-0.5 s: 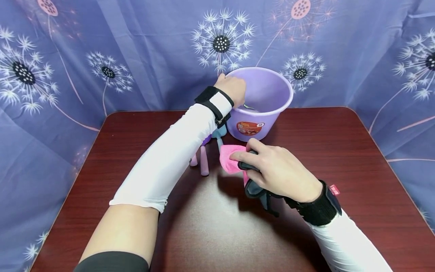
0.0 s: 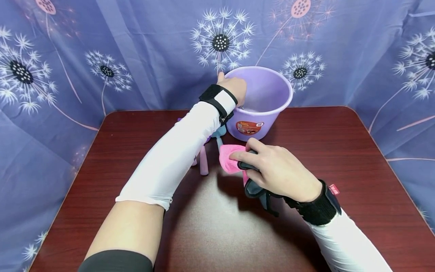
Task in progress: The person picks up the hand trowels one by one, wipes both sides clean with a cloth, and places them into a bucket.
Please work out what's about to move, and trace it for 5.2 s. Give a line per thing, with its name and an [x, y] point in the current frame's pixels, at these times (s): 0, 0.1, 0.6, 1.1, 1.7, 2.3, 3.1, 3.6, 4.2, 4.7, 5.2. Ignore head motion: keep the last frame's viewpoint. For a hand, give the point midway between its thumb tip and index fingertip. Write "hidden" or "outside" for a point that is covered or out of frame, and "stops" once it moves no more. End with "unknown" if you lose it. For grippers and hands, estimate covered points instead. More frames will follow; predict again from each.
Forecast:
square purple trowel with pink handle: [194, 162] [194, 162] [194, 162] [194, 162] [194, 162] [194, 162] [194, 162] [185, 138] [174, 131] [169, 118] [178, 109]
left hand: [241, 101] [241, 101] [241, 99] [245, 91] [236, 77] [200, 100] [191, 144] [190, 146] [180, 138] [175, 132] [182, 124]

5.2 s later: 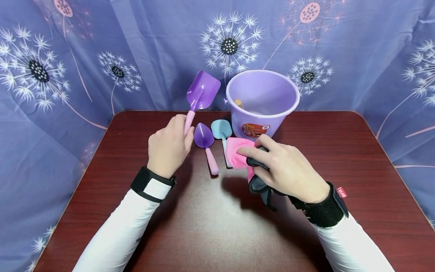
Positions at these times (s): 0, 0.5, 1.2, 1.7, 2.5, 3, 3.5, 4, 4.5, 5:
square purple trowel with pink handle: [193, 109] [217, 116] [234, 133] [240, 135] [237, 132] [234, 133] [230, 134] [232, 129] stops
pink cloth: [241, 153] [247, 141] [249, 139] [258, 132] [276, 120] [271, 123] [253, 135] [256, 134] [268, 126] [267, 126]
left hand: [190, 124] [205, 128] [223, 139] [228, 145] [226, 145] [228, 145] [228, 144] [224, 142] stops
right hand: [251, 158] [256, 147] [258, 144] [265, 136] [283, 125] [271, 131] [257, 142] [262, 139] [276, 131] [273, 133]

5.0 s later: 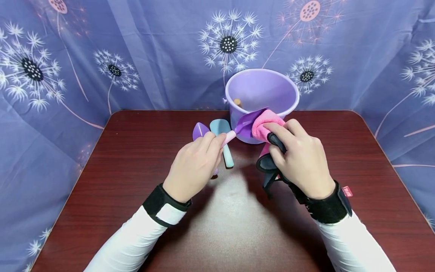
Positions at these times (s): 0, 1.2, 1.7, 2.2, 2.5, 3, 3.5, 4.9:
pink cloth: [267, 126] [250, 138] [265, 128] [274, 122] [270, 125] [253, 138] [251, 138] [271, 122]
right hand: [273, 133] [258, 143] [273, 134] [281, 130] [274, 134] [259, 145] [258, 143] [278, 127]

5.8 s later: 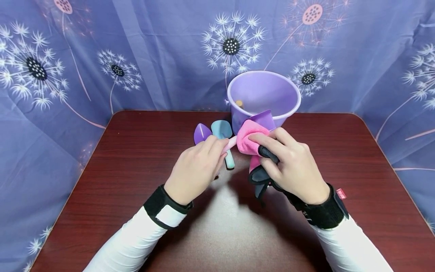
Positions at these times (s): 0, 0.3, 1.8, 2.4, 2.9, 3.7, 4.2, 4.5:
square purple trowel with pink handle: [236, 139] [232, 130] [226, 135] [225, 144] [226, 143] [229, 141] stops
pink cloth: [253, 138] [260, 135] [252, 144] [246, 148] [265, 131] [268, 127] [257, 136] [249, 143]
left hand: [228, 148] [220, 142] [212, 141] [211, 149] [209, 148] [213, 148] stops
right hand: [260, 144] [272, 142] [263, 151] [257, 153] [273, 136] [271, 136] [259, 144] [256, 153]

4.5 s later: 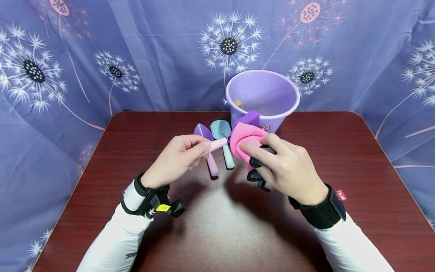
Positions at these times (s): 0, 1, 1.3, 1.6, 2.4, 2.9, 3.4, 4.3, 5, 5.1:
square purple trowel with pink handle: [228, 140] [225, 138] [224, 137] [224, 135] [227, 136] [224, 134] stops
pink cloth: [247, 143] [263, 129] [265, 127] [261, 131] [247, 143] [246, 145] [261, 131] [259, 134] [246, 149] [245, 149]
right hand: [255, 152] [267, 137] [270, 134] [265, 138] [255, 152] [255, 153] [266, 139] [265, 140] [254, 155] [255, 156]

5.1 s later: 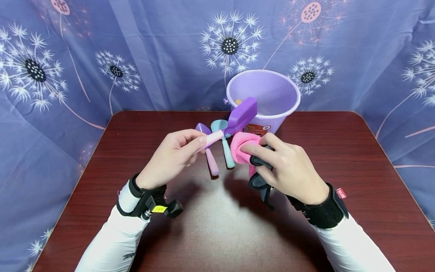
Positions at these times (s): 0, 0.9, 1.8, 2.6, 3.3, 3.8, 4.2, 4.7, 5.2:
square purple trowel with pink handle: [226, 131] [227, 134] [227, 138] [228, 140] [227, 139] [220, 133] [219, 128] [223, 107] [238, 87]
pink cloth: [246, 149] [250, 145] [266, 130] [264, 131] [247, 146] [242, 154] stops
left hand: [209, 144] [210, 146] [210, 149] [213, 149] [214, 148] [207, 143] [206, 137] [213, 116] [232, 93]
right hand: [256, 155] [259, 151] [273, 135] [269, 139] [256, 154] [251, 160] stops

